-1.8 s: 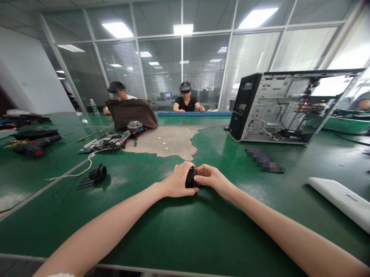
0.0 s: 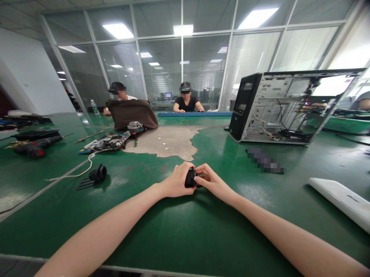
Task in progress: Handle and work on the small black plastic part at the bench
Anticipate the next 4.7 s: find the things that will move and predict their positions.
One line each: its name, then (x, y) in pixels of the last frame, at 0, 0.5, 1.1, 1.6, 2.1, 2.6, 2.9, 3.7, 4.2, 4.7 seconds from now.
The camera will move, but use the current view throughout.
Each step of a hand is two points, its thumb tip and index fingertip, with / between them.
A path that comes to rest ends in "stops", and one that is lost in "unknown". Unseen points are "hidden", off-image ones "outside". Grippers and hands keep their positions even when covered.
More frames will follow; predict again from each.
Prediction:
left hand: (195, 188)/(197, 170) (194, 189)/(197, 171) (191, 184)/(196, 168) (192, 184)/(196, 168) (195, 184)/(197, 166) (197, 189)/(197, 166) (197, 188)/(197, 166) (196, 183)/(195, 166) (195, 178)/(194, 170) (195, 191)/(194, 170)

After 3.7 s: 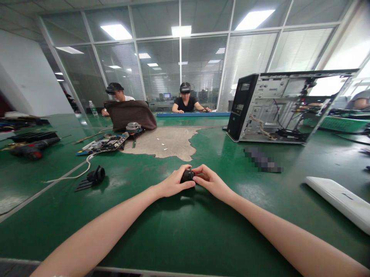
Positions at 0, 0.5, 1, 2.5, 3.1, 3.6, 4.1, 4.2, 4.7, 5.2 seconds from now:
black plastic housing: (187, 176) (186, 175) (186, 177) (188, 182) (187, 182) (187, 179) (188, 184) stops
left hand: (194, 183)/(193, 167) (194, 179)/(193, 170) (194, 192)/(192, 170) (194, 198)/(196, 173) (194, 195)/(194, 171) (193, 185)/(194, 171) (189, 174)/(192, 174) (188, 173)/(191, 174) (187, 173)/(191, 173) (196, 198)/(193, 174)
right hand: (194, 179)/(193, 173) (196, 183)/(192, 173) (194, 183)/(192, 172) (196, 180)/(196, 176) (194, 185)/(194, 177) (195, 182)/(196, 178) (192, 188)/(192, 179) (192, 186)/(192, 178) (191, 189)/(190, 179) (194, 186)/(194, 179)

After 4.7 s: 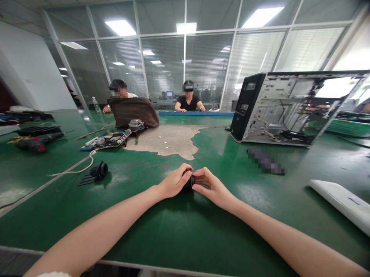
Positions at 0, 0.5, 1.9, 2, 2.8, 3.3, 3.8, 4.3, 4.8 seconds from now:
left hand: (190, 171)/(193, 172) (199, 197)/(196, 172) (198, 195)/(196, 172) (198, 196)/(196, 172) (196, 198)/(196, 170) (192, 194)/(196, 169) (193, 190)/(196, 172) (194, 197)/(196, 172) (195, 197)/(197, 173)
right hand: (194, 188)/(193, 177) (197, 185)/(197, 177) (198, 186)/(197, 178) (198, 181)/(198, 178) (197, 183)/(197, 176) (198, 188)/(198, 179) (198, 189)/(200, 179) (198, 187)/(199, 179) (199, 192)/(199, 178)

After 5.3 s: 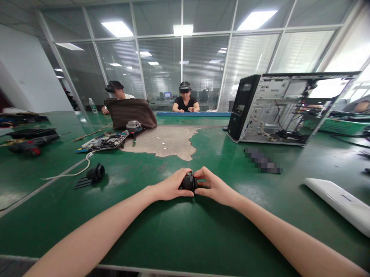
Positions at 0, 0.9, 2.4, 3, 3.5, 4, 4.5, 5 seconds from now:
black plastic housing: (187, 182) (187, 182) (186, 182) (186, 185) (131, 186) (109, 195) (77, 207) (188, 173)
small black plastic cover piece: (194, 183) (193, 182) (194, 183) (201, 187) (204, 192) (97, 225) (90, 199) (192, 168)
left hand: (193, 196)/(194, 173) (193, 194)/(194, 174) (188, 195)/(191, 171) (191, 197)/(192, 177) (135, 193)/(138, 173) unknown
right hand: (196, 192)/(197, 180) (196, 187)/(196, 178) (198, 191)/(197, 177) (197, 193)/(194, 182) (208, 201)/(202, 189) (88, 250)/(95, 204) (80, 210)/(91, 195) (193, 171)/(190, 165)

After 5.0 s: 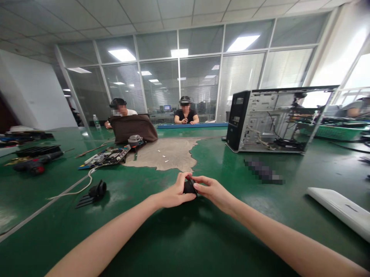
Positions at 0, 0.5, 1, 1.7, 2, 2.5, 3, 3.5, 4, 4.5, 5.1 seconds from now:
black plastic housing: (188, 187) (194, 185) (193, 187) (194, 189) (194, 190) stops
small black plastic cover piece: (193, 182) (200, 183) (198, 182) (199, 187) stops
left hand: (192, 197)/(193, 175) (198, 192)/(196, 180) (201, 198)/(198, 174) (202, 202)/(201, 179) stops
right hand: (194, 185)/(190, 179) (200, 182)/(198, 179) (197, 185)/(197, 180) (200, 191)/(199, 185) (200, 190)/(200, 186) (200, 196)/(201, 189) (200, 192)/(201, 186) stops

